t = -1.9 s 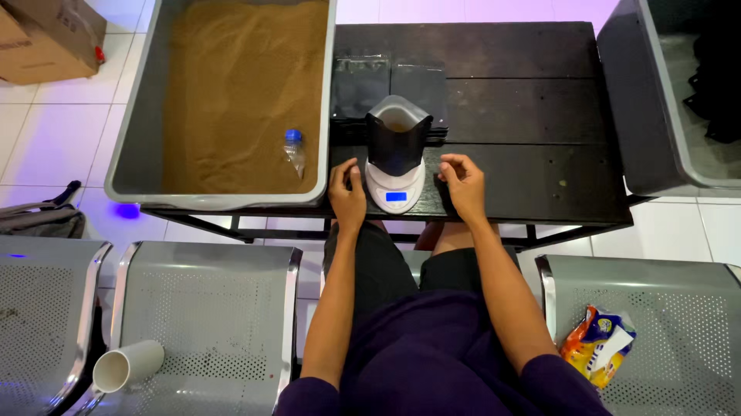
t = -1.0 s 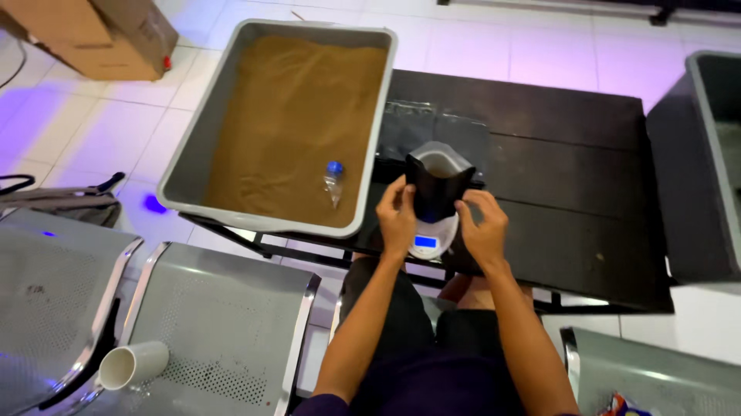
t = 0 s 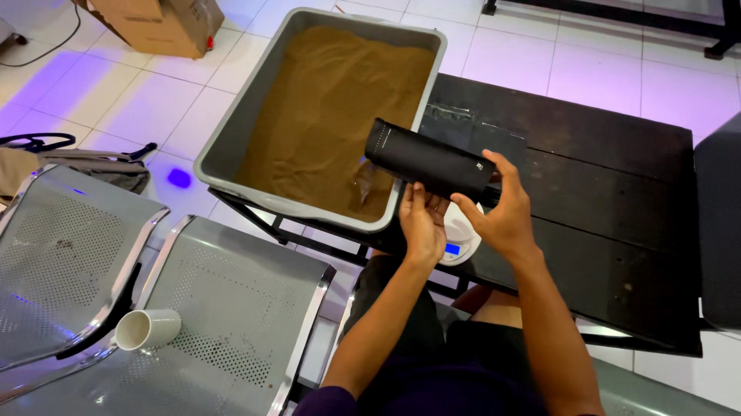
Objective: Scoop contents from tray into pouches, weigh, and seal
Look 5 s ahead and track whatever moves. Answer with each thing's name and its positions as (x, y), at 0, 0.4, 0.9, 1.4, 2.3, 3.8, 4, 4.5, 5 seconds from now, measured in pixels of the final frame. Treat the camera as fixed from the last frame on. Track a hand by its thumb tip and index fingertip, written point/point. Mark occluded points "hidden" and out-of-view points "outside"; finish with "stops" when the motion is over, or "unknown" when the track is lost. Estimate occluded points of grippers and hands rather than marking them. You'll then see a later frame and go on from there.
black stand-up pouch: (432, 162) (434, 168) (474, 201) (471, 194) (476, 198) (441, 174) (460, 189) (469, 194) (469, 194)
left hand: (419, 182)/(423, 175) (417, 186)/(418, 180) (435, 203)/(442, 188) (418, 199)/(424, 190) (447, 204)/(445, 187) (419, 189)/(418, 181) (428, 194)/(432, 184) (418, 202)/(426, 196) (419, 202)/(427, 193)
right hand: (455, 195)/(489, 152) (485, 197)/(490, 182) (494, 228)/(499, 217) (511, 229)/(510, 223) (500, 220)/(502, 210) (476, 195)/(476, 189) (481, 210)/(482, 207) (508, 229)/(506, 225) (502, 232)/(500, 229)

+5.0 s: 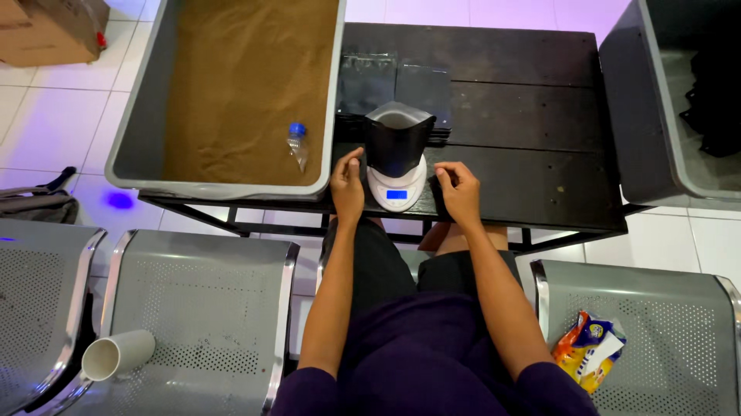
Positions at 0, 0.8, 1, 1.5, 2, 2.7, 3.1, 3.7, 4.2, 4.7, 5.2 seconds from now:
black stand-up pouch: (397, 140) (397, 140) (397, 140) (463, 155) (486, 175) (494, 169) (493, 170) (496, 166) (496, 169) (497, 164) (554, 146)
left hand: (353, 159)/(359, 148) (363, 160)/(358, 142) (365, 151)/(358, 131) (437, 133)/(445, 129) (482, 164)/(478, 144) (500, 152)/(502, 144) (499, 152)/(501, 145) (492, 149)/(499, 140) (504, 153)/(506, 146) (483, 155)/(494, 148) (531, 138)/(554, 121)
right hand: (438, 169)/(435, 167) (441, 166)/(439, 156) (440, 149)/(444, 128) (488, 144)/(492, 160) (487, 165)/(501, 155) (500, 152)/(508, 149) (502, 150)/(508, 150) (516, 155)/(515, 151) (506, 156)/(510, 155) (524, 158)/(519, 145) (548, 155)/(575, 129)

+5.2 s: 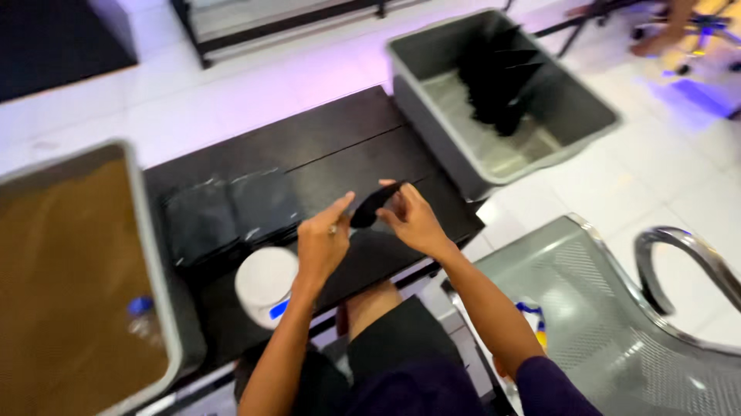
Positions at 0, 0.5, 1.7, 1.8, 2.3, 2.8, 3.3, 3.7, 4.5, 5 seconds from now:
black stand-up pouch: (375, 205) (536, 99) (517, 111) (517, 111) hidden hidden hidden hidden hidden hidden
black stand-up pouch: (266, 203) (266, 203) (266, 203) (266, 203) (266, 203) (248, 204) (248, 204) (300, 229) (258, 274) (274, 280)
left hand: (348, 213)/(355, 194) (515, 112)/(520, 94) (462, 140)/(457, 122) (402, 176)/(398, 159) (236, 292)/(236, 279) (227, 294)/(231, 281) (231, 295)/(236, 282) (230, 276)/(183, 256) (286, 296)/(280, 300) (288, 302)/(279, 304)
right hand: (375, 214)/(383, 184) (505, 117)/(549, 75) (463, 144)/(462, 129) (404, 181)/(395, 164) (250, 244)/(241, 223) (248, 230)/(250, 228) (250, 206)/(252, 203) (340, 196)/(334, 207) (274, 327)/(269, 300) (289, 322)/(280, 293)

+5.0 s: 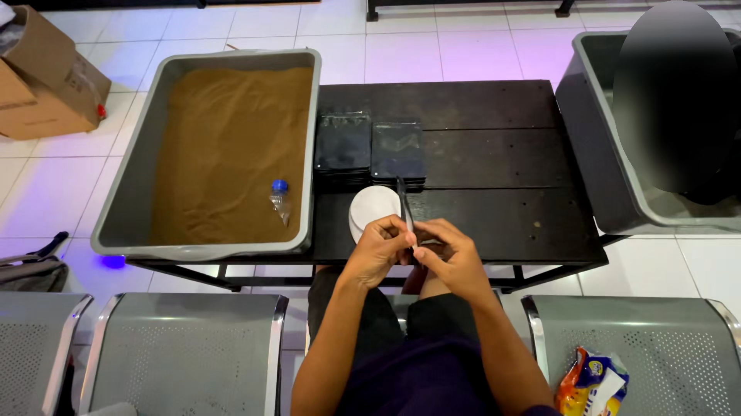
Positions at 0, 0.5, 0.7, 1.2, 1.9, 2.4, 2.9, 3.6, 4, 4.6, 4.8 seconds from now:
black stand-up pouch: (406, 214) (389, 212) (391, 213) (421, 191) (441, 211) (460, 217) (447, 229) (440, 200) (393, 184) (197, 165) (196, 162)
left hand: (417, 234)/(408, 233) (419, 228)/(408, 239) (417, 230)/(409, 237) (424, 228)/(415, 239) (392, 188)/(383, 174) (394, 208)/(389, 209) (382, 212)/(381, 208) (386, 219)/(365, 170) (395, 211)/(401, 160) (227, 174)/(129, 142) (217, 168)/(131, 144)
right hand: (415, 250)/(415, 224) (421, 229)/(421, 226) (426, 226)/(425, 224) (437, 219)/(431, 220) (458, 252)/(454, 248) (475, 246)/(476, 237) (468, 242)/(480, 191) (462, 221)/(472, 213) (391, 197)/(405, 180) (290, 188)/(291, 180) (275, 191)/(276, 186)

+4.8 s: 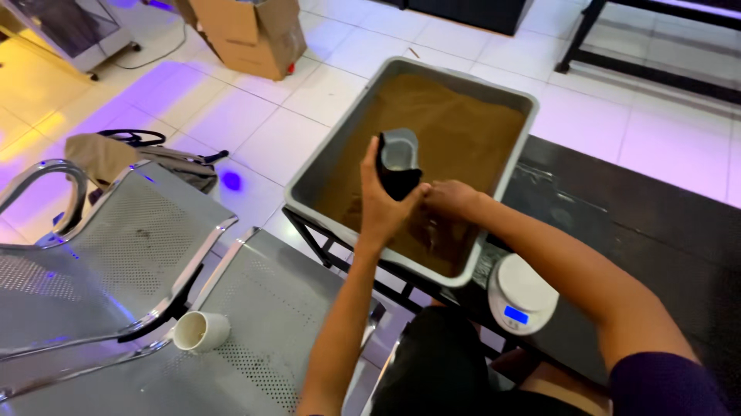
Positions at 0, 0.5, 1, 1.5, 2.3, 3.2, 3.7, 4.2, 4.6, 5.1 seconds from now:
black stand-up pouch: (398, 165) (415, 172) (415, 175) (421, 187) (405, 166) (417, 178) (402, 163) (405, 165) (411, 173) (406, 168)
clear bottle scoop with blue cap: (430, 224) (468, 164) (458, 198) (448, 155) (436, 226) (432, 150) (448, 165) (460, 176) (436, 135) (454, 157)
left hand: (430, 187)/(374, 137) (436, 199)/(390, 143) (433, 202)/(394, 145) (435, 212)/(405, 152) (426, 188)/(378, 140) (434, 203)/(399, 148) (421, 185)/(375, 140) (424, 187)/(379, 141) (428, 193)/(388, 143) (422, 188)/(380, 144)
right hand: (433, 212)/(435, 208) (479, 149)/(475, 152) (464, 202)/(449, 189) (473, 154)/(457, 137) (437, 240)/(432, 227) (462, 140)/(449, 131) (427, 205)/(425, 207) (468, 168)/(458, 152) (467, 129)/(454, 114) (470, 147)/(467, 145)

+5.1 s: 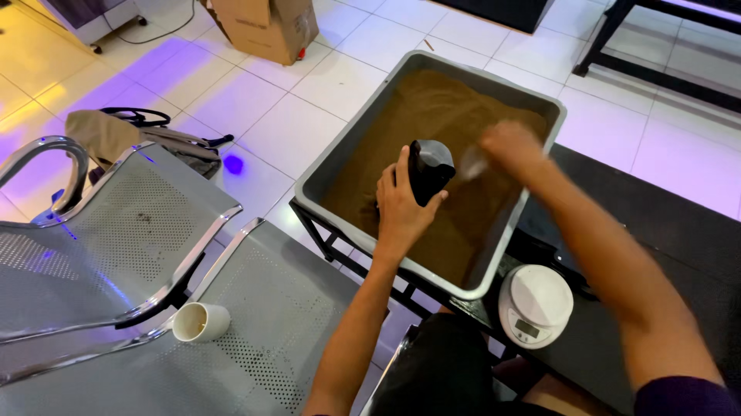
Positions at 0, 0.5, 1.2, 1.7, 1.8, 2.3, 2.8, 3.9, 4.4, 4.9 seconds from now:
clear bottle scoop with blue cap: (475, 162) (463, 193) (464, 142) (468, 178) (470, 178) (483, 177) (465, 145) (476, 193) (471, 137) (478, 193)
left hand: (444, 195)/(403, 146) (444, 192)/(403, 144) (452, 202)/(414, 149) (449, 199)/(411, 146) (448, 196)/(410, 145) (448, 196)/(408, 145) (452, 202)/(417, 149) (450, 195)/(411, 145) (452, 199)/(418, 151) (451, 197)/(413, 147)
right hand: (493, 152)/(489, 150) (470, 197)/(458, 180) (497, 131)/(483, 118) (481, 157)/(475, 161) (460, 190)/(455, 202) (500, 183)/(489, 162) (494, 141)/(481, 124) (489, 200)/(479, 181) (504, 139)/(483, 115) (499, 187)/(497, 181)

